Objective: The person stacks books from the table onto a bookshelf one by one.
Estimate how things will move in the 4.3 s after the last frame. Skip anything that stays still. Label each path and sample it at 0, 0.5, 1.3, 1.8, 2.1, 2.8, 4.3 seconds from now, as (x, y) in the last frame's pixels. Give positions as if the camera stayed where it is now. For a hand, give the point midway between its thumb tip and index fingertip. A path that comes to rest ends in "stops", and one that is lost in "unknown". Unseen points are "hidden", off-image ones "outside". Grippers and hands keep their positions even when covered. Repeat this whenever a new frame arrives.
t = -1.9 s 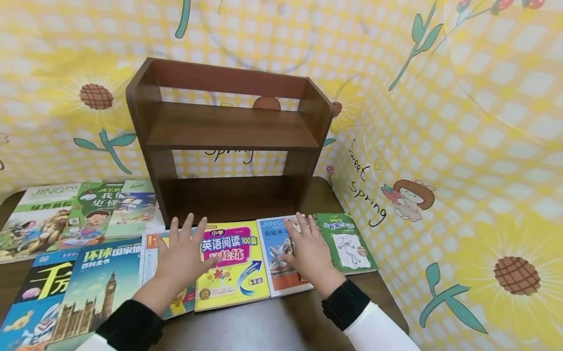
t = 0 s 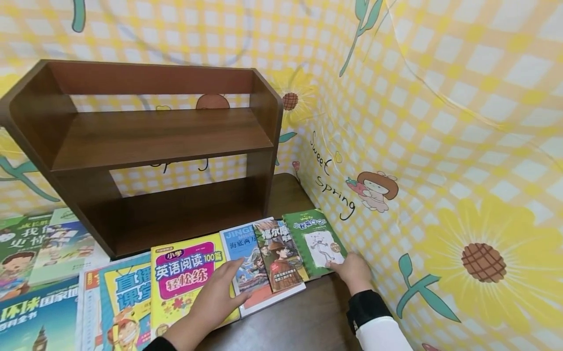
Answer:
green Diary of a Wimpy Kid book: (315, 243) (315, 243) (314, 245) (314, 245) (315, 246) (318, 243) (228, 282)
left hand: (241, 274) (236, 274) (229, 277) (220, 281) (213, 283) (198, 284) (176, 276)
right hand: (328, 262) (327, 265) (327, 265) (323, 266) (327, 262) (332, 259) (265, 259)

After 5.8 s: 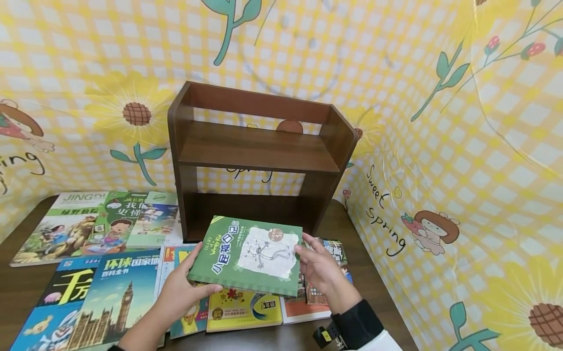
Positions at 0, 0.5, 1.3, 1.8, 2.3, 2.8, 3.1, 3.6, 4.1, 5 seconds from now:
green Diary of a Wimpy Kid book: (249, 254) (244, 243) (240, 235) (240, 221) (246, 197) (249, 179) (252, 170) (253, 162) (253, 156) (258, 152)
left hand: (204, 260) (197, 254) (190, 248) (189, 236) (199, 210) (206, 189) (210, 179) (214, 169) (220, 164) (226, 164)
right hand: (289, 239) (284, 236) (279, 245) (279, 232) (278, 208) (274, 188) (279, 181) (281, 175) (281, 169) (283, 165)

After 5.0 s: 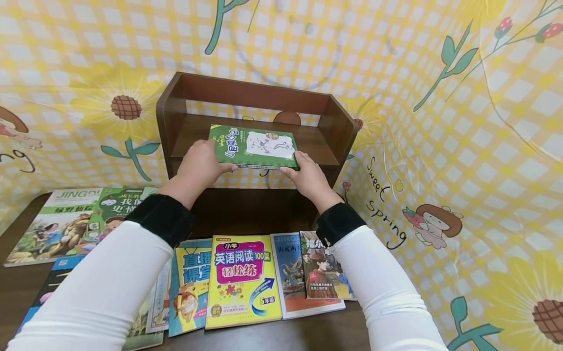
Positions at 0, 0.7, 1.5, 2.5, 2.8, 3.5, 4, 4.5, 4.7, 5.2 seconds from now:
left hand: (219, 159) (222, 154) (223, 152) (222, 147) (222, 147) (224, 159) (201, 226) (189, 253) (189, 260) (192, 270)

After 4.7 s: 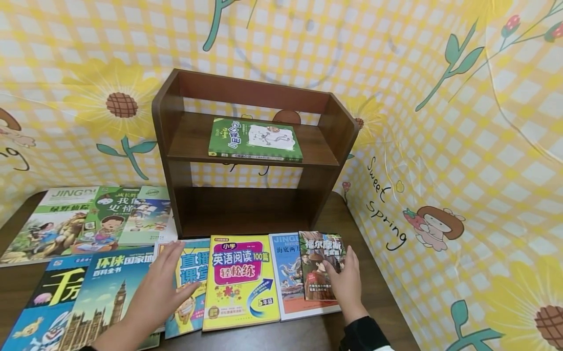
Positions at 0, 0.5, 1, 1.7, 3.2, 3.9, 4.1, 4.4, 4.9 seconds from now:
illustrated Sherlock Holmes book: (325, 265) (325, 265) (325, 265) (327, 265) (276, 276) (247, 292) (247, 292) (245, 286) (239, 258)
left hand: (186, 262) (189, 272) (193, 274) (196, 278) (205, 274) (209, 274) (210, 277) (209, 274) (201, 260)
right hand: (329, 252) (324, 268) (326, 279) (332, 281) (302, 265) (279, 266) (278, 265) (276, 259) (283, 233)

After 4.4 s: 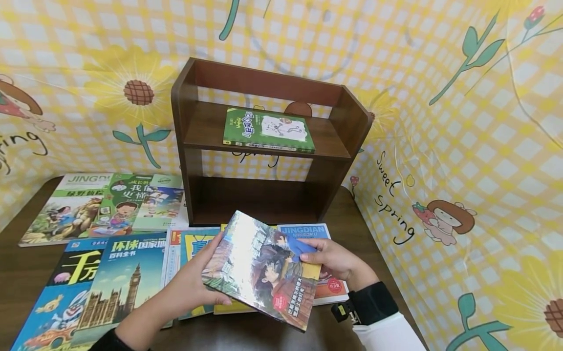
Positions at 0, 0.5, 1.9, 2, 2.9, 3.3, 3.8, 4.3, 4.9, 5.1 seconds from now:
illustrated Sherlock Holmes book: (263, 268) (257, 242) (247, 228) (247, 229) (248, 233) (251, 235) (250, 232) (250, 227) (252, 218) (252, 218)
left hand: (223, 259) (215, 246) (205, 238) unknown
right hand: (286, 248) (293, 224) (277, 234) (277, 237) (278, 243) (278, 243) (276, 241) (274, 236) (273, 226) (273, 225)

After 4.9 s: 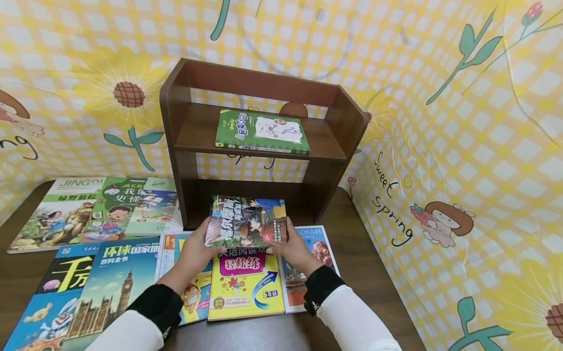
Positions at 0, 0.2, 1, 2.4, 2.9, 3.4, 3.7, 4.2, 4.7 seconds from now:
illustrated Sherlock Holmes book: (247, 221) (248, 221) (248, 221) (248, 216) (249, 212) (249, 211) stops
left hand: (210, 229) (210, 228) (212, 228) (217, 223) (219, 219) stops

